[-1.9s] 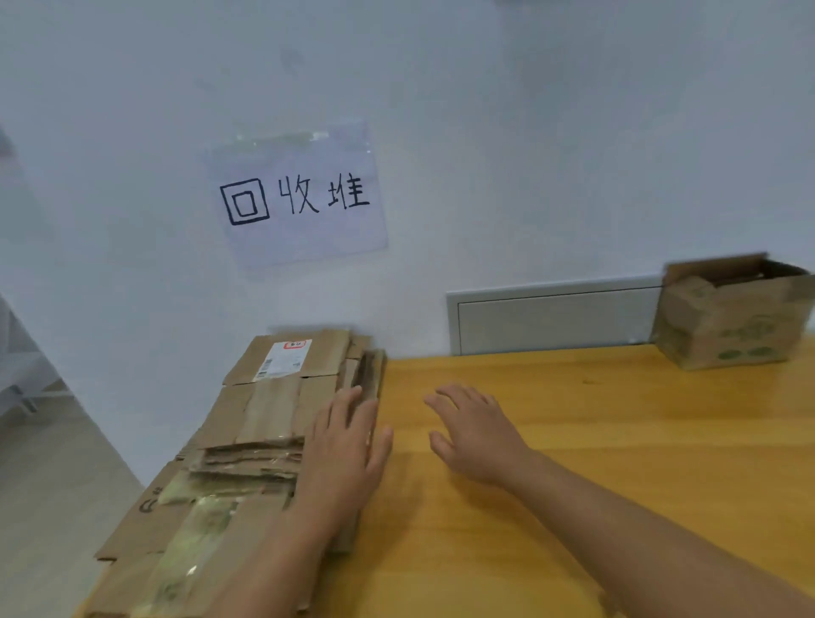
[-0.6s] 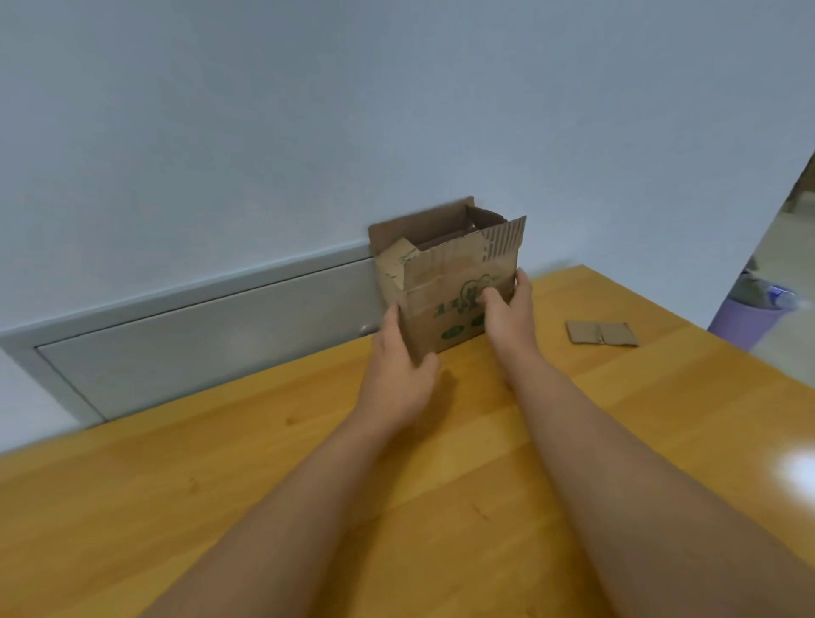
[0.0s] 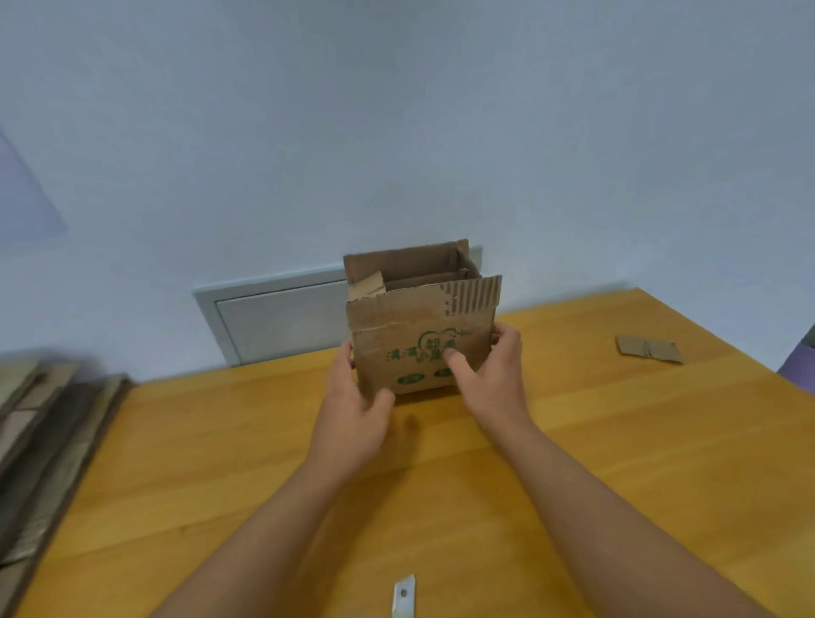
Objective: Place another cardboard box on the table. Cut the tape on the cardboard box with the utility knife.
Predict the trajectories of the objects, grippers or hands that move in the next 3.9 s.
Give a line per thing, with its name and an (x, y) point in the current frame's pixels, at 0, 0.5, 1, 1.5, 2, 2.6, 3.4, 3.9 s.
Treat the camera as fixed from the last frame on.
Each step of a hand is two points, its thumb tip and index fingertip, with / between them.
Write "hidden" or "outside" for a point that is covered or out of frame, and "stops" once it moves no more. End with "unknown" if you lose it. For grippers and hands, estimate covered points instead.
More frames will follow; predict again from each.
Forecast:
small cardboard box with green print: (422, 325) outside hidden hidden hidden outside outside outside
yellow utility knife: (404, 601) (404, 601) (404, 601) (404, 601) (404, 601) (404, 601) (413, 451) (256, 482)
left hand: (390, 387)/(364, 331) outside outside outside outside outside outside/(85, 556) outside/(93, 602)
right hand: (447, 350)/(483, 325) outside/(306, 493) outside outside outside/(218, 571) (248, 614)/outside (390, 561)/(370, 493) outside/(180, 516)

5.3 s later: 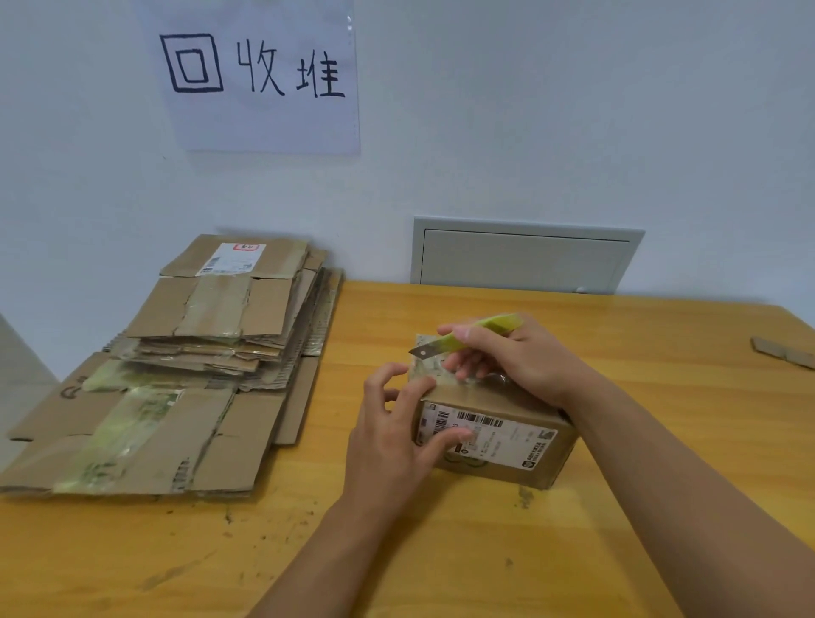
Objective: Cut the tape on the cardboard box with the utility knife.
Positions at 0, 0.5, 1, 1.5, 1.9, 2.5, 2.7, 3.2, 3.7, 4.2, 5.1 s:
yellow utility knife: (466, 336) (466, 345) (492, 356) (551, 364) (595, 366) (637, 370) (679, 369) (655, 374) (665, 388) (681, 386) (656, 353)
left hand: (472, 431)/(434, 379) (469, 425)/(438, 377) (467, 424)/(447, 383) (467, 426)/(445, 388) (467, 425)/(444, 387) (543, 387)/(521, 365) (540, 385)/(522, 361) (533, 390)/(538, 348) (532, 375)/(541, 351) (530, 390)/(546, 354) (541, 370)/(541, 351)
right hand: (457, 329)/(435, 331) (458, 346)/(441, 346) (478, 356)/(478, 370) (533, 362)/(522, 371) (578, 360)/(566, 371) (585, 361)/(590, 371) (624, 353)/(630, 371) (612, 361)/(594, 344) (616, 377)/(590, 356) (625, 373)/(614, 361) (613, 349)/(603, 342)

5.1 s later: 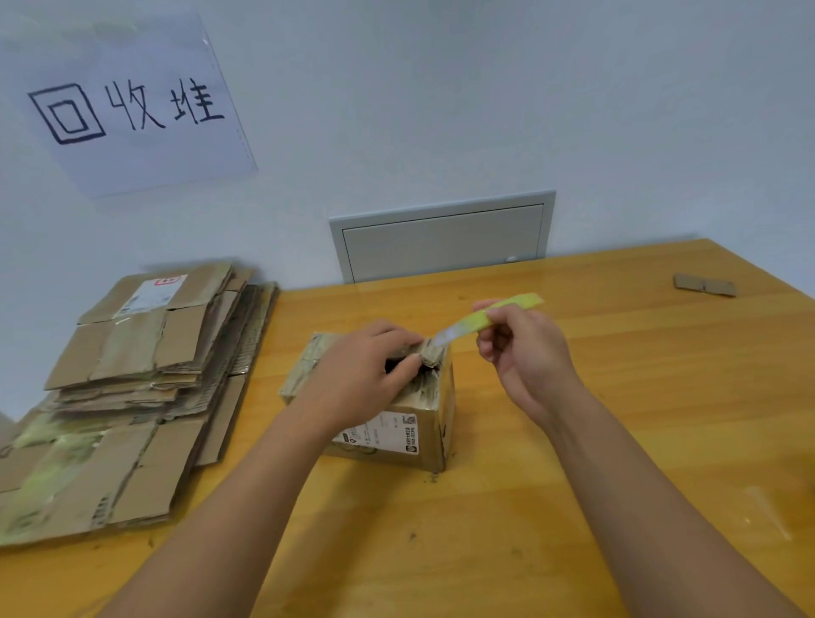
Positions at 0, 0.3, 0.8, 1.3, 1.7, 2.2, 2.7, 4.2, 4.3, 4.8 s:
small cardboard box with green print: (374, 401) (374, 402) (375, 403) (376, 399) (377, 387) (372, 392) stops
yellow utility knife: (485, 319) (473, 342) (480, 331) (517, 324) (464, 342) (457, 354) (449, 347) (475, 347) (486, 347) (487, 354)
left hand: (419, 351)/(425, 332) (418, 347)/(425, 332) (420, 343)/(426, 333) (417, 347)/(403, 340) (414, 355)/(403, 354) (440, 385)/(413, 350) (448, 407)/(417, 360) (444, 385)/(419, 332) (444, 385)/(419, 334) (442, 387)/(414, 340)
right hand: (488, 317)/(474, 313) (461, 336)/(458, 354) (467, 325)/(459, 342) (496, 305)/(492, 317) (449, 347)/(445, 318) (443, 346)/(433, 312) (429, 355)/(431, 322) (473, 344)/(472, 341) (484, 344)/(482, 341) (483, 351)/(478, 347)

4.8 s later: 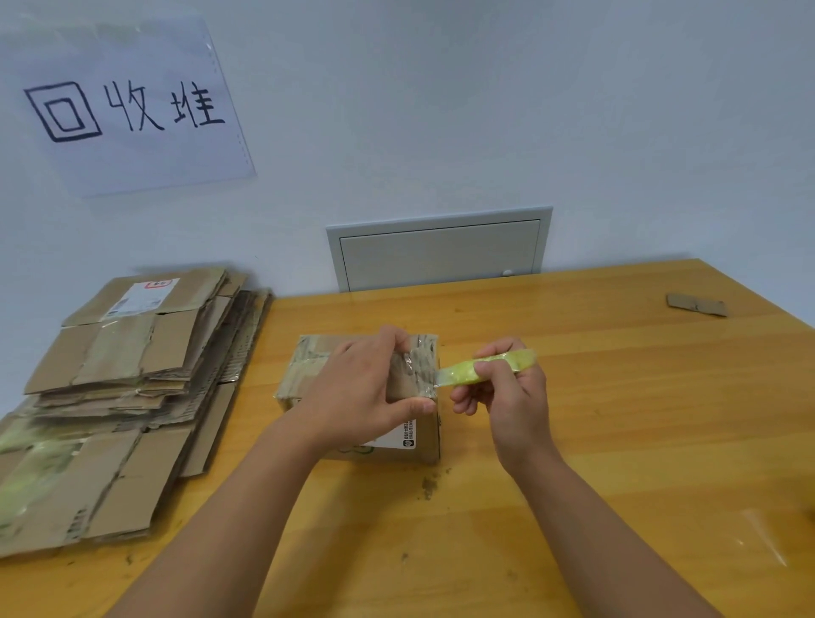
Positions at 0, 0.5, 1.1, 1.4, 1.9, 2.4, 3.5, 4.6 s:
small cardboard box with green print: (364, 399) (414, 396) (388, 412) (400, 419) (374, 422) (346, 405) (344, 404) (346, 395)
yellow utility knife: (485, 368) (477, 347) (484, 345) (489, 344) (471, 358) (454, 367) (472, 352) (480, 357)
left hand: (439, 402)/(412, 353) (423, 435)/(439, 394) (366, 406)/(377, 384) (368, 404)/(409, 365) (416, 367)/(409, 315) (393, 352)/(402, 337) (397, 347)/(411, 337) (413, 396)/(401, 374)
right hand: (481, 366)/(476, 361) (477, 347)/(462, 328) (458, 355)/(463, 324) (454, 357)/(469, 319) (419, 392)/(448, 331) (435, 380)/(434, 349) (477, 349)/(471, 344) (475, 346)/(460, 342)

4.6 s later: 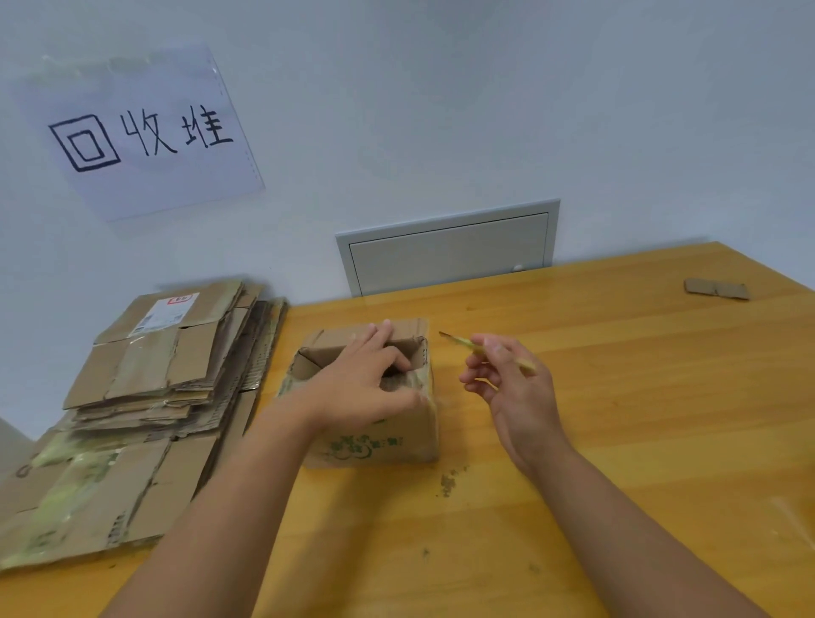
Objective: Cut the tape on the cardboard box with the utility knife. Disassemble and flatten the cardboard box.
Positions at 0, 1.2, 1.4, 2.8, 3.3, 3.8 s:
small cardboard box with green print: (360, 396) (356, 395) (356, 395) (337, 391) (338, 383) (331, 383)
yellow utility knife: (488, 353) (459, 368) (464, 370) (465, 491) stops
left hand: (425, 395)/(413, 374) (426, 407)/(405, 362) (427, 403)/(401, 342) (375, 398)/(398, 342) (381, 432)/(374, 377) (307, 407)/(281, 386)
right hand: (484, 342)/(469, 339) (461, 374)/(459, 366) (462, 376)/(458, 368) (400, 356)/(383, 348) (403, 356)/(396, 341) (400, 378)/(386, 354)

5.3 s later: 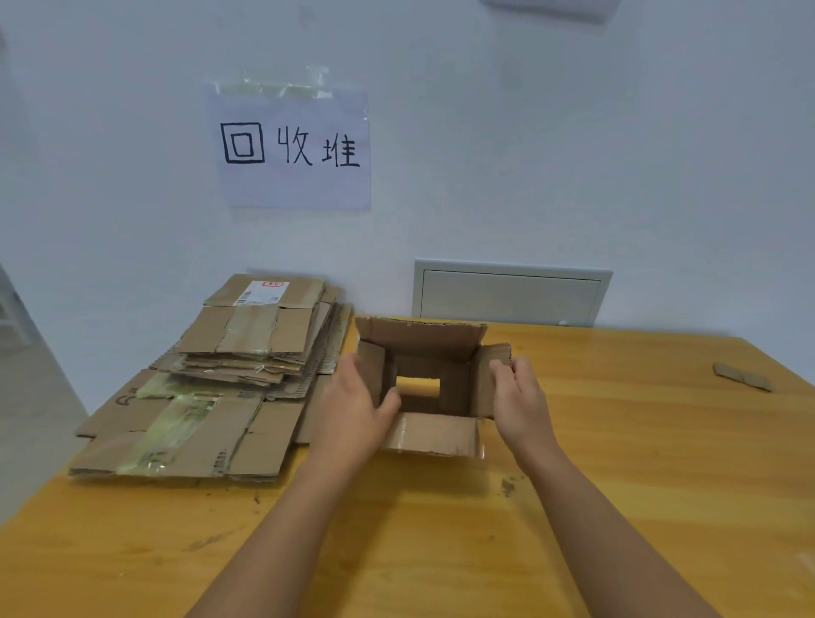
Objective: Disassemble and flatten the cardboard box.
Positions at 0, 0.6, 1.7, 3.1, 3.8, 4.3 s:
small cardboard box with green print: (427, 386) (427, 384) (427, 352) (429, 373) (417, 412) (418, 421)
left hand: (398, 386)/(360, 350) (378, 383)/(352, 340) (397, 416)/(352, 332) (385, 397)/(360, 328) (378, 425)/(372, 390) (406, 419)/(380, 418)
right hand: (499, 361)/(493, 383) (497, 356)/(488, 370) (512, 357)/(484, 343) (526, 340)/(491, 343) (488, 425)/(481, 394) (422, 405)/(435, 375)

